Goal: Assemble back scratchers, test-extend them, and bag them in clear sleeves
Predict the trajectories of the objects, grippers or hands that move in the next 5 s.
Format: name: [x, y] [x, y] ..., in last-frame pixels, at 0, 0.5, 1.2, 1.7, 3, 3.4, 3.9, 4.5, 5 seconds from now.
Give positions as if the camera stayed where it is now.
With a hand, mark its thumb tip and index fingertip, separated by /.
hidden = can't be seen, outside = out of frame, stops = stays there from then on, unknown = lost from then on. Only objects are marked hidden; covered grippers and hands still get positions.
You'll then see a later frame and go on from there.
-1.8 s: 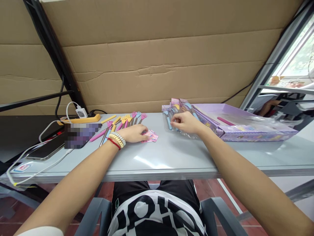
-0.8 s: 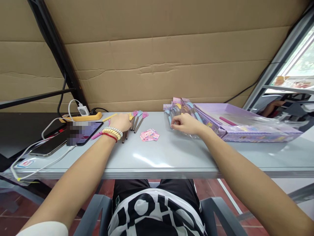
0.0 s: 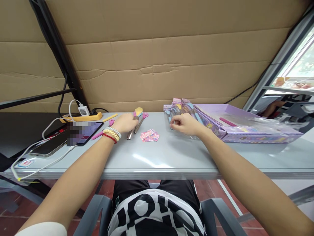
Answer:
yellow-claw telescopic back scratcher: [133, 118] [156, 129] [171, 111] [168, 114] [169, 118] [168, 117] [166, 121] [167, 123] [165, 120]
yellow handle grip: [118, 120] [118, 120] hidden hidden [142, 116] [141, 116] [139, 119] [143, 122] [138, 118]
left hand: [137, 121]/[134, 127] [159, 128]/[153, 134] [125, 119]/[120, 119] [124, 118]/[122, 120] [142, 117]/[142, 117] [142, 116]/[140, 120] [141, 118]/[135, 123] [145, 121]/[138, 127] [139, 116]/[135, 121]
right hand: [173, 126]/[172, 127] [159, 131]/[154, 127] [173, 113]/[173, 113] [171, 116]/[171, 116] [174, 119]/[175, 123] [174, 118]/[175, 121] [172, 122]/[176, 127] [171, 124]/[174, 129] [172, 124]/[173, 126]

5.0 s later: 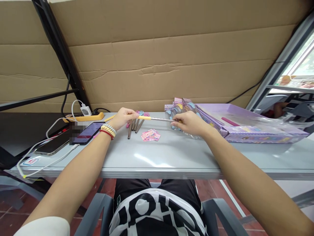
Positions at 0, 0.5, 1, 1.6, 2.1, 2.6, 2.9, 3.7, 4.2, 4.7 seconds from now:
yellow-claw telescopic back scratcher: [166, 120] [165, 123] [165, 126] [170, 118] [180, 110] [206, 103] [205, 114] [189, 125] [185, 125] [186, 129]
yellow handle grip: [139, 117] [134, 123] [145, 127] [151, 125] [166, 128] [197, 131] [197, 145] [182, 155] [179, 155] [181, 152]
left hand: [140, 116]/[136, 121] [134, 123]/[136, 123] [146, 126]/[152, 127] [158, 128]/[152, 135] [168, 139]/[167, 139] [156, 134]/[157, 135] [154, 133]/[153, 136] [189, 156]/[189, 154] [183, 155]/[185, 156] [183, 155]/[185, 158]
right hand: [173, 123]/[174, 125] [172, 125]/[173, 128] [170, 128]/[171, 130] [173, 118]/[177, 112] [184, 102]/[179, 105] [210, 85]/[204, 97] [205, 96]/[201, 106] [200, 85]/[181, 104] [182, 80]/[181, 105] [182, 88]/[187, 108]

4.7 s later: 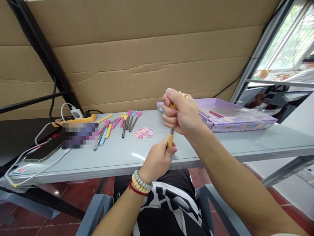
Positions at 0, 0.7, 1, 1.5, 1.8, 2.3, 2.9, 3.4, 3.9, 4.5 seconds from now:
yellow-claw telescopic back scratcher: [173, 123] [172, 125] [167, 126] [157, 104] [147, 110] [147, 118] [149, 115] [149, 100] [166, 97] [157, 100]
yellow handle grip: [170, 144] [169, 144] [167, 145] [147, 121] [133, 113] [132, 122] [134, 120] [106, 108] [96, 106] [92, 108]
left hand: [173, 147]/[175, 150] [172, 145]/[175, 149] [171, 144]/[173, 146] [155, 119]/[153, 125] [143, 114]/[141, 114] [142, 120]/[145, 118] [146, 118]/[146, 117] [121, 106]/[122, 108] [110, 105]/[113, 106] [105, 107]/[107, 108]
right hand: [164, 87]/[172, 104] [165, 93]/[171, 106] [152, 100]/[160, 113] [156, 79]/[158, 86] [154, 106]/[157, 105] [156, 121]/[155, 115] [153, 113]/[159, 120] [183, 92]/[183, 97] unknown

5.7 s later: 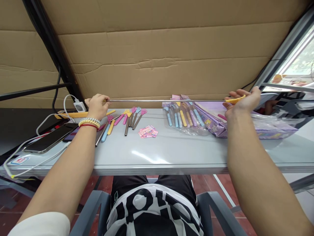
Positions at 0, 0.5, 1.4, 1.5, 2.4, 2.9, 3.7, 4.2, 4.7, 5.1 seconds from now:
yellow-claw telescopic back scratcher: [167, 100] [167, 100] [157, 103] [155, 109] [153, 111] [164, 96] [166, 101] [165, 101] [158, 104] [152, 115]
yellow handle grip: [97, 101] [98, 103] [110, 109] [134, 113] [133, 114] [94, 100] [98, 104] [103, 106] [126, 111] [133, 118]
left hand: [110, 102]/[110, 102] [113, 104]/[112, 103] [125, 105]/[121, 112] [147, 109]/[140, 114] [147, 113]/[147, 113] [106, 99]/[109, 99] [112, 105]/[115, 104] [117, 106]/[120, 106] [138, 108]/[139, 111] [149, 117]/[147, 118]
right hand: [257, 89]/[239, 91] [241, 95]/[243, 93] [203, 93]/[200, 98] [169, 102]/[169, 107] [165, 106]/[165, 111] [241, 88]/[234, 91] [234, 94]/[237, 93] [226, 93]/[229, 93] [186, 94]/[185, 96] [158, 113]/[160, 115]

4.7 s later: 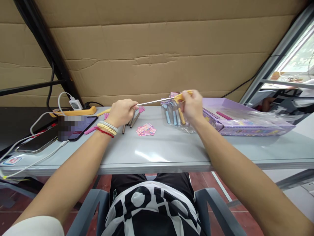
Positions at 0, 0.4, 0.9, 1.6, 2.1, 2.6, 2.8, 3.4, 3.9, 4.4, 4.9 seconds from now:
yellow-claw telescopic back scratcher: [156, 101] [150, 113] [152, 116] [151, 118] [153, 105] [156, 94] [162, 94] [154, 96] [159, 95] [160, 99] [151, 110]
yellow handle grip: [124, 108] [131, 116] [131, 118] [131, 118] [126, 112] [105, 102] [84, 101] [85, 103] [89, 104] [96, 106] [121, 113]
left hand: [135, 106]/[136, 108] [146, 114]/[145, 116] [151, 117]/[150, 118] [150, 119]/[149, 122] [144, 108]/[142, 112] [119, 94]/[116, 103] [100, 93]/[100, 102] [96, 97]/[98, 104] [101, 97]/[101, 105] [111, 97]/[108, 107] [144, 105]/[134, 115]
right hand: [184, 91]/[184, 93] [156, 110]/[159, 113] [157, 117]/[164, 119] [160, 116]/[164, 121] [175, 96]/[176, 105] [216, 82]/[210, 89] [242, 83]/[231, 89] [231, 85]/[226, 90] [243, 85]/[232, 87] [233, 88]/[224, 91] [166, 106]/[173, 119]

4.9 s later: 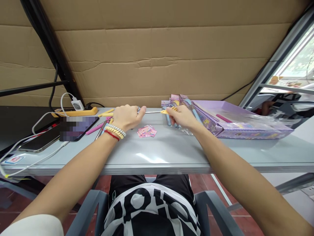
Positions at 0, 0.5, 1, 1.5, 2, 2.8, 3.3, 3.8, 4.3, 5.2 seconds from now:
yellow-claw telescopic back scratcher: [152, 112] [153, 119] [152, 119] [157, 114] [157, 114] [157, 120] [157, 121] [157, 122] [157, 123] [158, 97]
yellow handle grip: [123, 114] [128, 120] [132, 121] [140, 116] [140, 116] [141, 119] [141, 119] [141, 120] [141, 121] [142, 106]
left hand: [145, 107]/[135, 117] [156, 118]/[144, 123] [155, 121]/[147, 123] [146, 117]/[140, 120] [146, 118]/[138, 122] [145, 121]/[139, 123] [145, 122]/[139, 123] [146, 123]/[140, 125] [147, 124]/[140, 125] [145, 108]/[140, 112]
right hand: [167, 108]/[173, 121] [156, 118]/[166, 127] [161, 116]/[170, 123] [171, 109]/[176, 117] [170, 110]/[175, 119] [217, 113]/[217, 115] [215, 116]/[215, 118] [212, 118]/[212, 119] [212, 117]/[214, 117] [175, 112]/[168, 106]

